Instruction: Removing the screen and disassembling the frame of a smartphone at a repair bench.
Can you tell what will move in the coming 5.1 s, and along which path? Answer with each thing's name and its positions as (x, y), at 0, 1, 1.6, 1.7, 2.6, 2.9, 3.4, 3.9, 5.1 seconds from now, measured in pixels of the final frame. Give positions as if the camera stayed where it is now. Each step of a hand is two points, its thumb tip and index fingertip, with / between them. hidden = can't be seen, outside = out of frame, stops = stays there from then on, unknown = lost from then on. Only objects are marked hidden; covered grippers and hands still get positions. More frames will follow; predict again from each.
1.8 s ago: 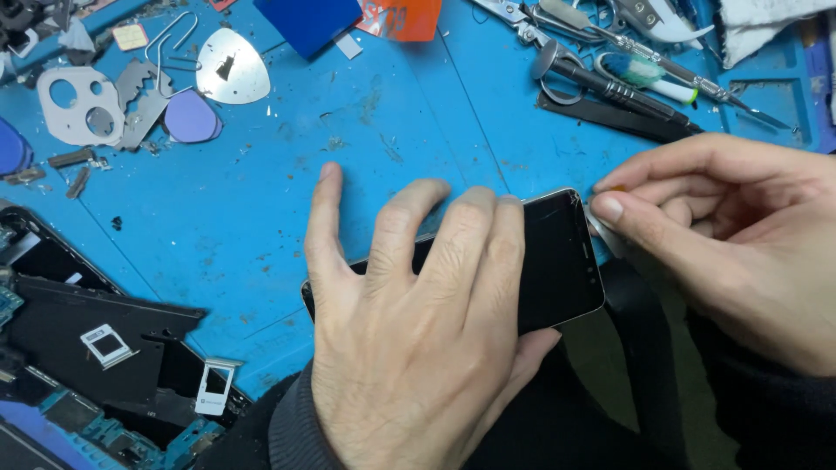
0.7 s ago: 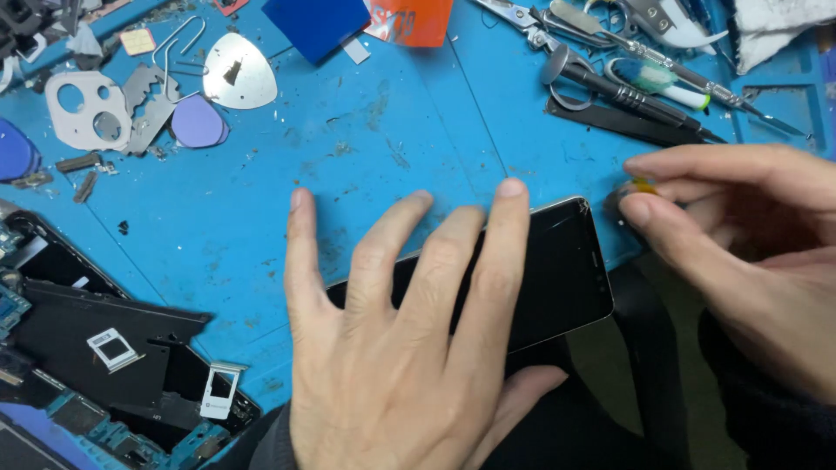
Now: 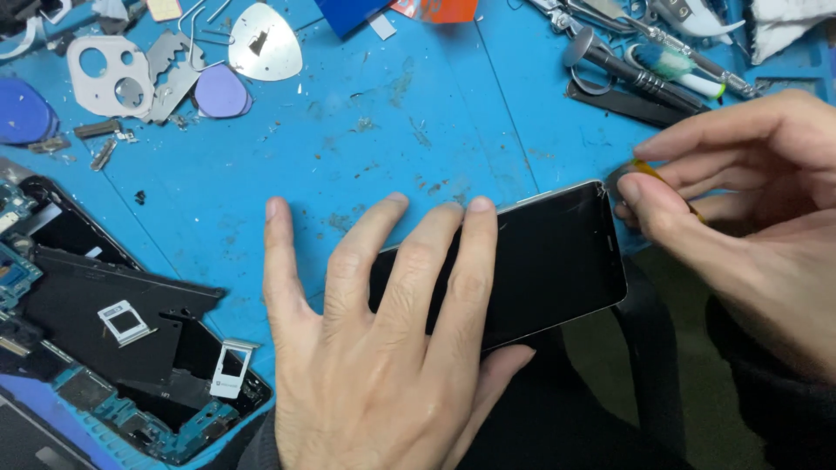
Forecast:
black smartphone with gold frame: (479, 272) (477, 273) (478, 280) (478, 280) (475, 277) (475, 277) (457, 286) (382, 347) (215, 327)
razor blade with yellow tape: (643, 180) (643, 181) (627, 164) (641, 164) (646, 161) (689, 157) (654, 132) (481, 256) (346, 94)
left hand: (521, 355)/(491, 207) (513, 355)/(490, 194) (514, 363)/(492, 193) (516, 369)/(496, 195) (526, 360)/(514, 197) (527, 357)/(512, 198) (443, 370)/(367, 235) (378, 415)/(336, 243) (44, 351)/(44, 197)
right hand: (632, 196)/(665, 145) (619, 195)/(625, 146) (633, 175)/(640, 131) (633, 186)/(632, 137) (646, 190)/(653, 117) (644, 184)/(654, 127) (639, 148)/(619, 152) (481, 297)/(487, 287) (354, 138)/(355, 69)

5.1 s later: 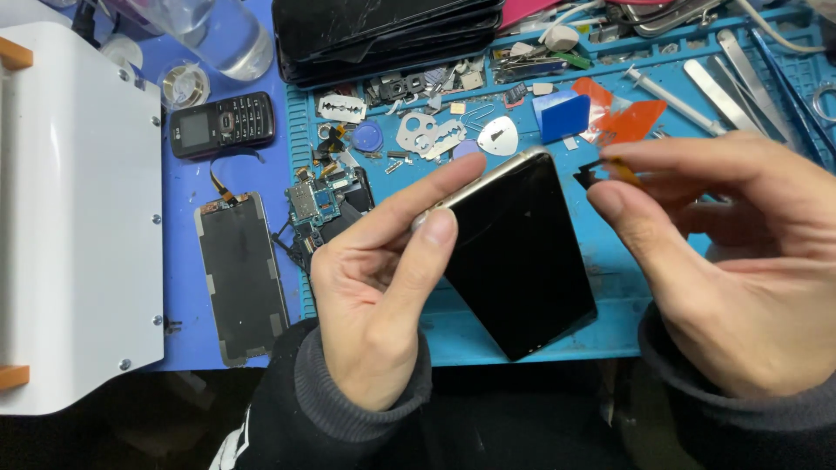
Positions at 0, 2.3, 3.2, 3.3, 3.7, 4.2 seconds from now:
black smartphone with gold frame: (509, 255) (507, 257) (547, 257) (552, 256) (552, 249) (566, 250)
razor blade with yellow tape: (611, 170) hidden hidden (628, 228) (628, 241) (635, 262)
left hand: (447, 229)/(469, 169) (449, 270)/(496, 203) (474, 267)/(513, 207) (479, 264)/(517, 205) (467, 264)/(496, 201) (483, 272)/(503, 209)

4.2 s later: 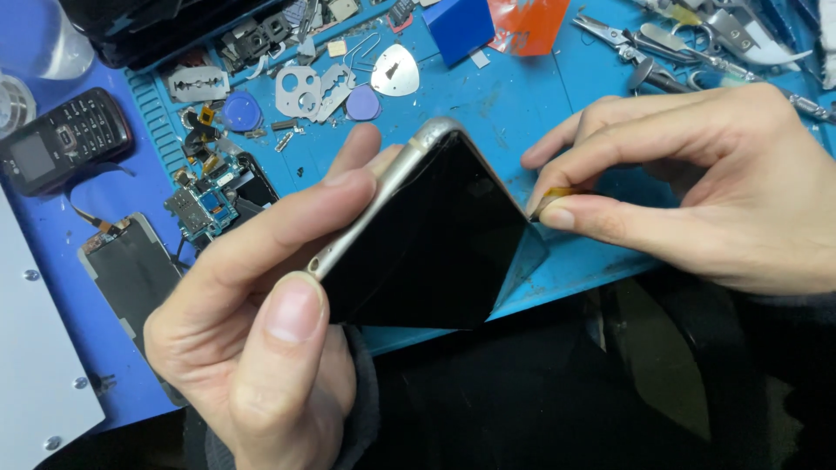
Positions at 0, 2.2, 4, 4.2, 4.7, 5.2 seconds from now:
black smartphone with gold frame: (427, 232) (327, 292) (393, 242) (400, 233) (383, 218) (310, 249)
razor blade with yellow tape: (553, 197) hidden hidden (538, 200) (543, 222) (551, 226)
left hand: (315, 300)/(331, 201) (254, 335)/(280, 233) (258, 296)/(303, 190) (254, 296)/(299, 189) (226, 292)/(261, 182) (240, 338)/(275, 178)

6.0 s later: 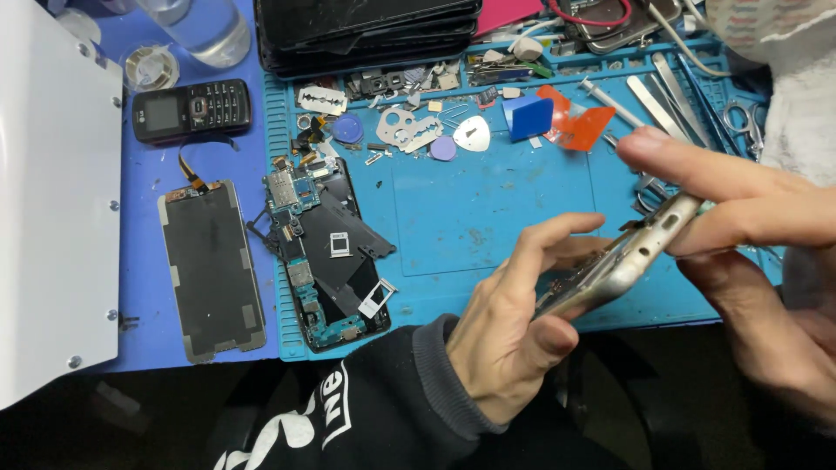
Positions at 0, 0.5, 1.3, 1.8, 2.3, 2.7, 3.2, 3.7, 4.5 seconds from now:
black smartphone with gold frame: (620, 261) (674, 226) (528, 257) (538, 257) (535, 256) (539, 256) (543, 260) (542, 261) (550, 259)
razor blade with yellow tape: (704, 260) (767, 231) (695, 230) (655, 229) (658, 234) (662, 238) (661, 243) (682, 245) (665, 264)
left hand: (563, 335)/(594, 218) (598, 311)/(598, 229) (512, 316)/(542, 210) (544, 292)/(559, 219) (551, 258)/(562, 220) (555, 258)/(564, 223) (560, 257)/(571, 228) (560, 263)/(574, 228) (567, 248)/(578, 226)
right hand: (693, 251)/(693, 242) (809, 222)/(785, 203) (669, 271)/(668, 256) (653, 242)/(669, 217) (657, 253)/(668, 221) (661, 257)/(669, 225) (661, 257)/(663, 230) (662, 258)/(675, 227) (648, 280)/(659, 261)

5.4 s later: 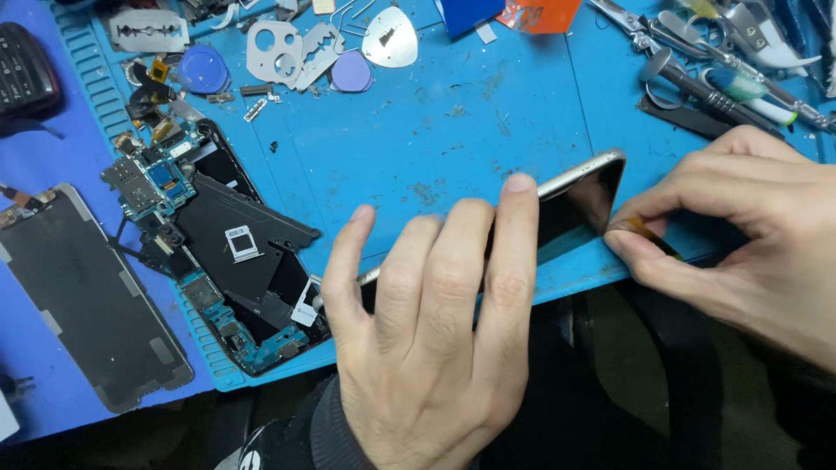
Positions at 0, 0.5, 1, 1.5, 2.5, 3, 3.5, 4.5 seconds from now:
black smartphone with gold frame: (490, 238) (454, 256) (418, 277) (405, 285) (417, 289) (427, 294) (399, 267) (403, 291)
razor blade with yellow tape: (637, 232) (683, 166) (600, 174) (520, 194) hidden hidden (439, 184) (505, 209)
left hand: (508, 244)/(519, 179) (500, 270)/(503, 236) (440, 333)/(360, 195) (411, 346)/(351, 203) (425, 323)/(386, 200) (434, 306)/(391, 216) (402, 316)/(336, 154) (398, 332)/(373, 214)
right hand: (626, 247)/(630, 235) (658, 184)/(671, 144) (582, 207)/(582, 188) (539, 224)/(511, 181) (482, 219)/(438, 191) (481, 241)/(442, 211) (485, 198)/(428, 171) (526, 211)/(518, 212)

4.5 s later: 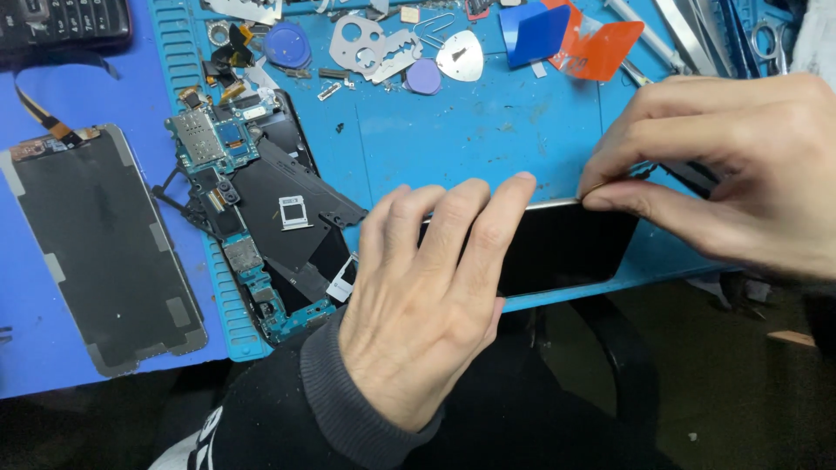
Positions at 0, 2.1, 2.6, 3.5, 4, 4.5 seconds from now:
razor blade with yellow tape: (590, 198) (651, 229) (709, 205) (663, 209) (649, 210) (652, 216)
left hand: (486, 295)/(521, 177) (542, 261)/(549, 214) (560, 268)/(538, 197) (550, 261)/(542, 200) (546, 258)/(538, 198) (534, 247)/(536, 199)
right hand: (607, 201)/(604, 200) (686, 236)/(661, 187) (701, 220)/(689, 183) (684, 229)/(664, 197) (673, 220)/(646, 197) (682, 217)/(650, 214)

